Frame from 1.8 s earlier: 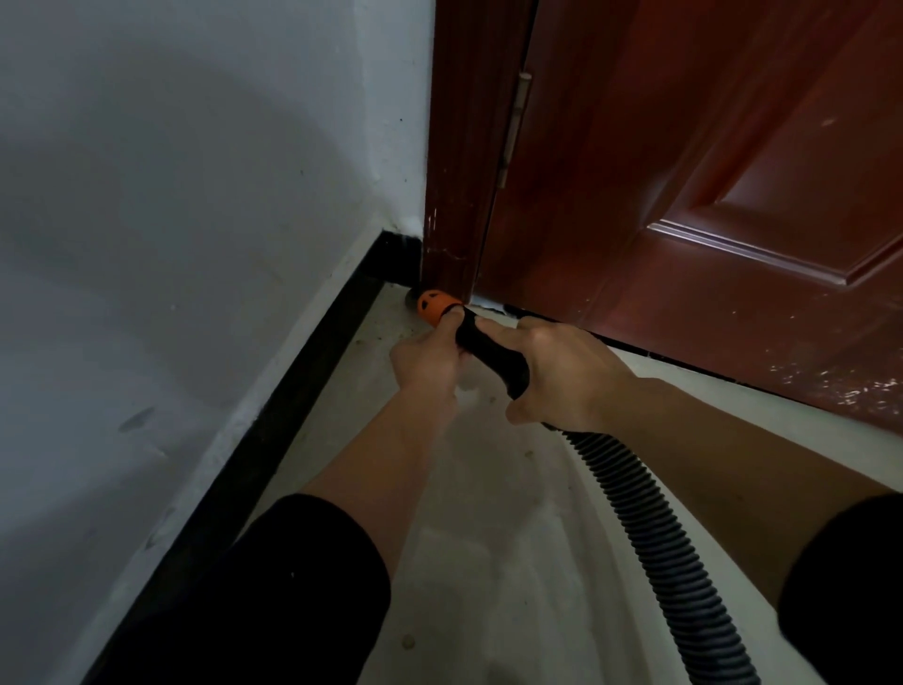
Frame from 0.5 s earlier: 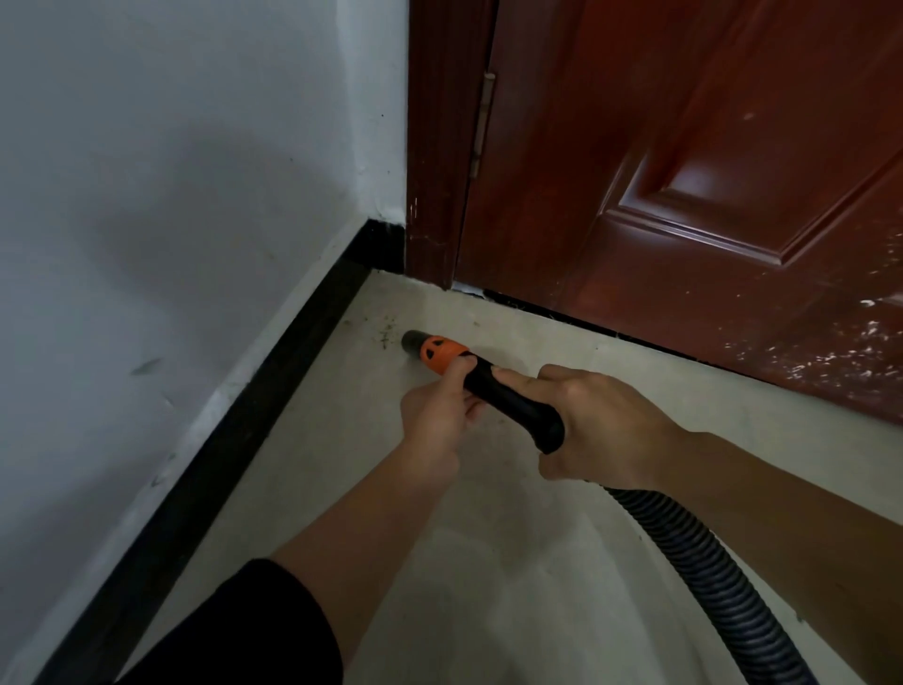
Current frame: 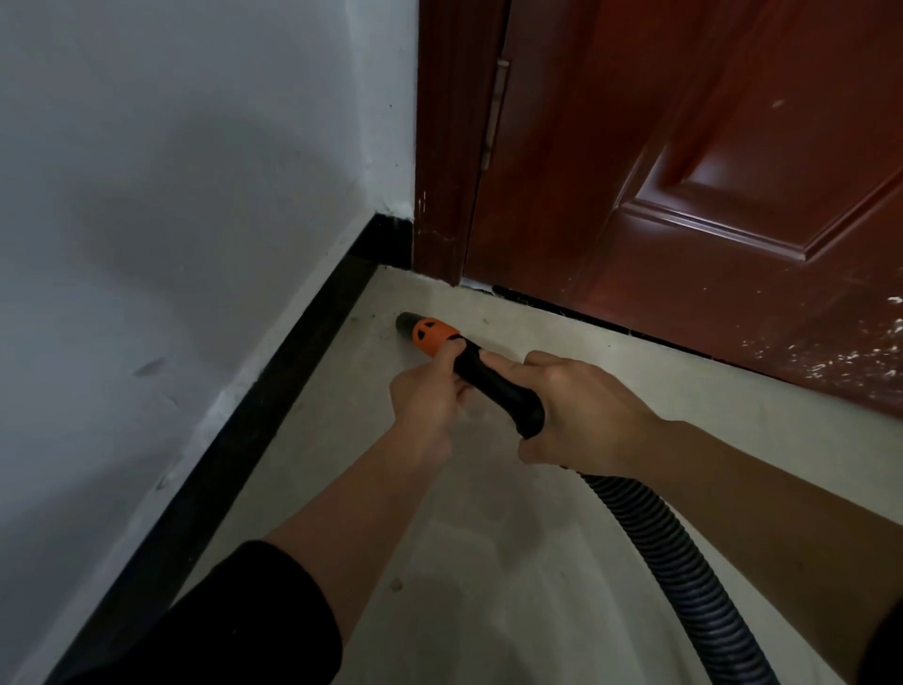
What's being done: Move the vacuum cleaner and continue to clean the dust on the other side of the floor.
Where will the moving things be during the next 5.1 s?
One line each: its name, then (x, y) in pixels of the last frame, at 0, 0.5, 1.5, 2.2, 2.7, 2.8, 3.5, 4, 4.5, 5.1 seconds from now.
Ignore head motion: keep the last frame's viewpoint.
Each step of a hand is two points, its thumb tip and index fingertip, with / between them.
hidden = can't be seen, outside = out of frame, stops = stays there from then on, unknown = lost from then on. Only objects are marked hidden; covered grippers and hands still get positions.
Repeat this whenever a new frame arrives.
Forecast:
black ribbed vacuum hose with orange-collared nozzle: (490, 381) (460, 360) (480, 404) (445, 363) (571, 398) (583, 400) (473, 520) outside hidden hidden
left hand: (463, 344)/(468, 358) (438, 326)/(441, 342) (451, 365)/(461, 390) (427, 325)/(433, 343) (546, 354)/(551, 379) (556, 354)/(561, 380) (430, 469)/(442, 492) outside outside unknown
right hand: (514, 443)/(472, 334) (481, 422)/(450, 312) (510, 463)/(461, 353) (457, 416)/(434, 314) (594, 461)/(560, 348) (604, 461)/(570, 348) (522, 569)/(450, 462) outside unknown

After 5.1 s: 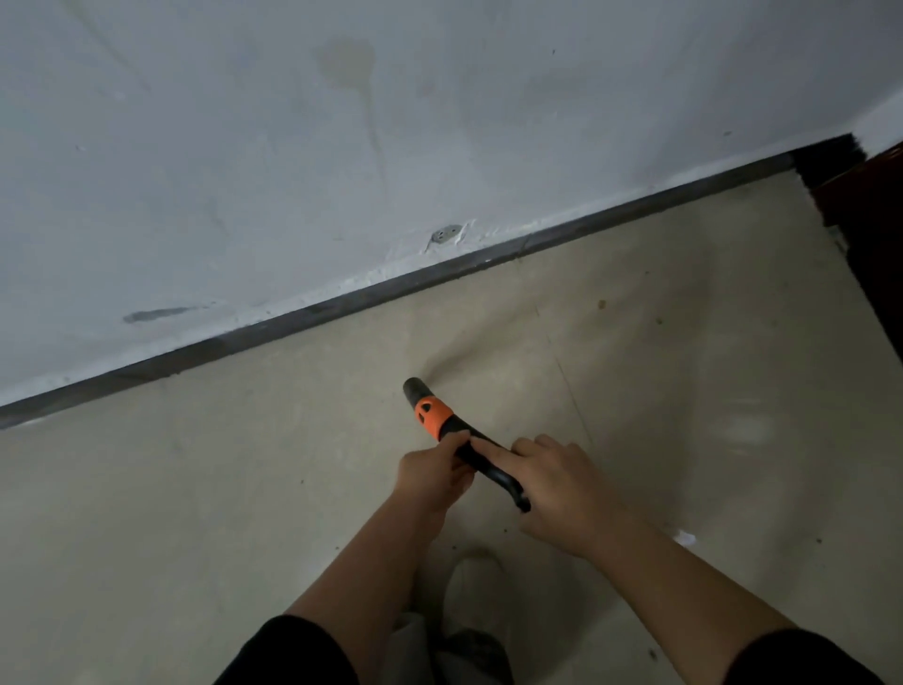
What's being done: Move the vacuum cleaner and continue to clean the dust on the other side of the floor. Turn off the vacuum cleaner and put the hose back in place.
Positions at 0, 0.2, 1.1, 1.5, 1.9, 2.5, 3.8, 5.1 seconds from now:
black ribbed vacuum hose with orange-collared nozzle: (477, 458) (453, 468) (183, 518) outside hidden hidden hidden hidden
left hand: (468, 435)/(472, 456) (443, 445)/(448, 465) (189, 485)/(210, 496) outside unknown
right hand: (513, 481)/(469, 411) (489, 492)/(440, 423) (234, 517)/(137, 483) (35, 650)/outside outside unknown

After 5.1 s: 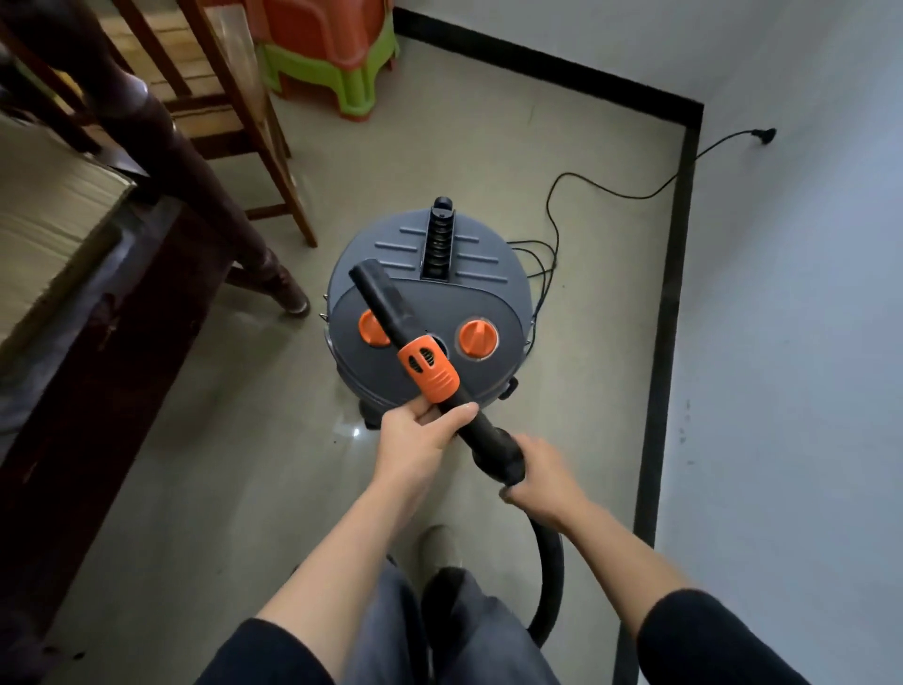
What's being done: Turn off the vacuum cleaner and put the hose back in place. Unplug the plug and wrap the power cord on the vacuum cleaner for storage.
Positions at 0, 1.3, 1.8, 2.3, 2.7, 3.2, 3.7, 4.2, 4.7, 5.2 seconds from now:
black ribbed vacuum hose with orange-collared nozzle: (477, 431) (470, 209) (423, 245) (442, 249) (440, 245) (504, 242) (592, 254) hidden hidden hidden
black power cord with plug: (564, 184) (564, 184) (564, 184) (564, 184) (564, 184) (564, 184) (564, 184) (564, 184) (564, 184) (636, 211)
left hand: (473, 409)/(464, 397) (342, 228)/(341, 237) (391, 224)/(376, 224) (385, 242)/(373, 237) (390, 237)/(381, 230) (572, 254)/(547, 235) (773, 250)/(744, 244) (788, 106)/(770, 98) (735, 124)/(723, 124) (756, 129)/(745, 138)
right hand: (504, 495)/(498, 457) (568, 230)/(564, 180) (468, 276)/(449, 225) (491, 275)/(480, 250) (470, 269)/(467, 221) (622, 295)/(622, 254) (838, 279)/(831, 264) (833, 117)/(832, 110) (783, 117)/(778, 100) (778, 141)/(774, 118)

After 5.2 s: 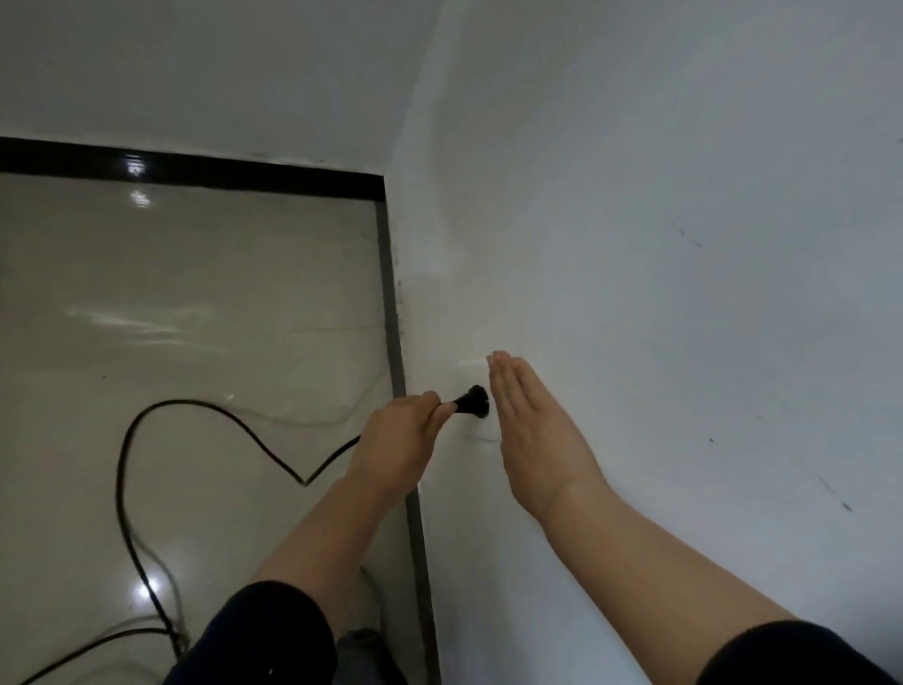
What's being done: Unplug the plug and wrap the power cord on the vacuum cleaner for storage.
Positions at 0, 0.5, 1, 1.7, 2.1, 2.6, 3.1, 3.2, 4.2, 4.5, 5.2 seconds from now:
black power cord with plug: (310, 477) (251, 426) (224, 410) outside outside (213, 675) (217, 673) (214, 670) outside outside outside
left hand: (447, 399)/(430, 427) (343, 381)/(326, 417) outside unknown
right hand: (496, 448)/(473, 381) (491, 437)/(478, 370) (118, 612)/(118, 467) outside unknown

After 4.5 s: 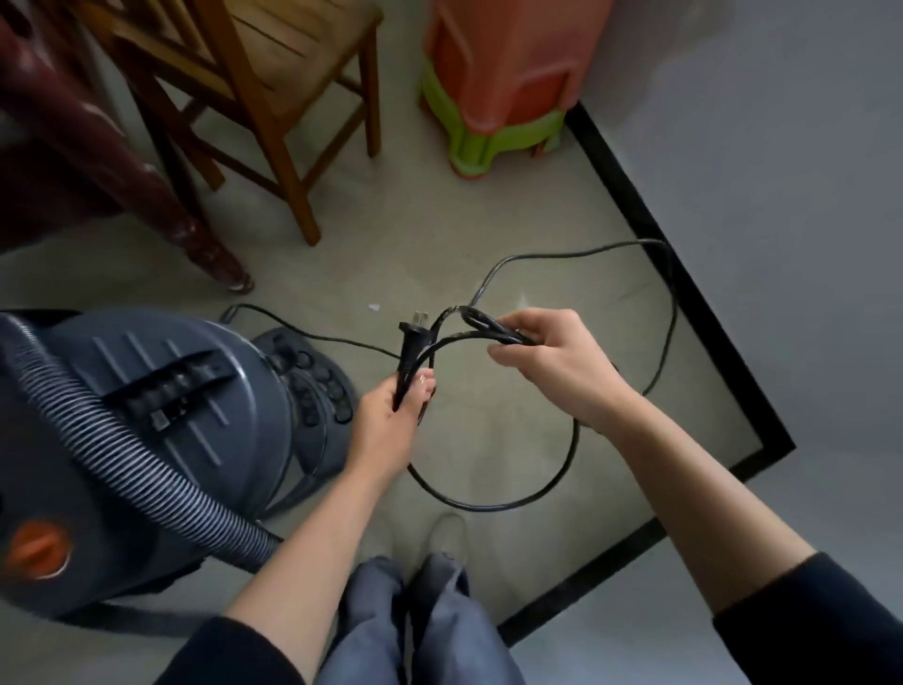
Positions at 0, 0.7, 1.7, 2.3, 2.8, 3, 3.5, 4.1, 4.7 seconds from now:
black power cord with plug: (480, 367) (374, 317) (148, 315) (151, 309) (11, 294) outside (78, 286) (256, 317) (257, 307)
left hand: (423, 373)/(434, 370) (335, 265)/(345, 281) (251, 384)/(261, 321) (220, 324)/(245, 281) (75, 260)/(98, 223) outside (125, 254)/(100, 222) (291, 287)/(286, 300) (287, 287)/(275, 286)
right hand: (493, 347)/(488, 343) (390, 322)/(350, 278) (58, 156)/(71, 145) (77, 191)/(100, 228) (278, 392)/(241, 308) (222, 423)/(214, 364) (235, 383)/(224, 392) (251, 389)/(279, 383) (277, 369)/(293, 370)

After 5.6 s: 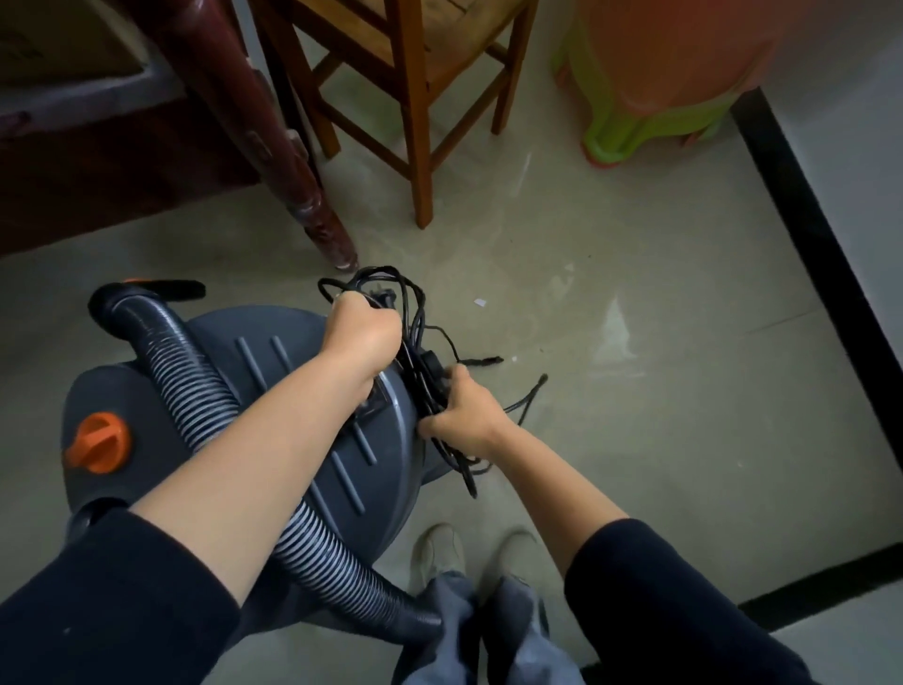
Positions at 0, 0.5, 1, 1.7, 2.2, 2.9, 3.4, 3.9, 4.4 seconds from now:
grey canister vacuum cleaner: (247, 459) (263, 461) (255, 467) (39, 609) outside outside outside outside outside
black power cord with plug: (420, 367) (400, 341) (399, 356) stops
left hand: (382, 319)/(372, 319) (224, 346)/(197, 295) (133, 578)/(97, 583) outside outside outside outside outside outside
right hand: (417, 425)/(437, 382) (406, 369)/(440, 346) (398, 363)/(425, 363) (144, 488)/(223, 493) outside outside outside outside outside

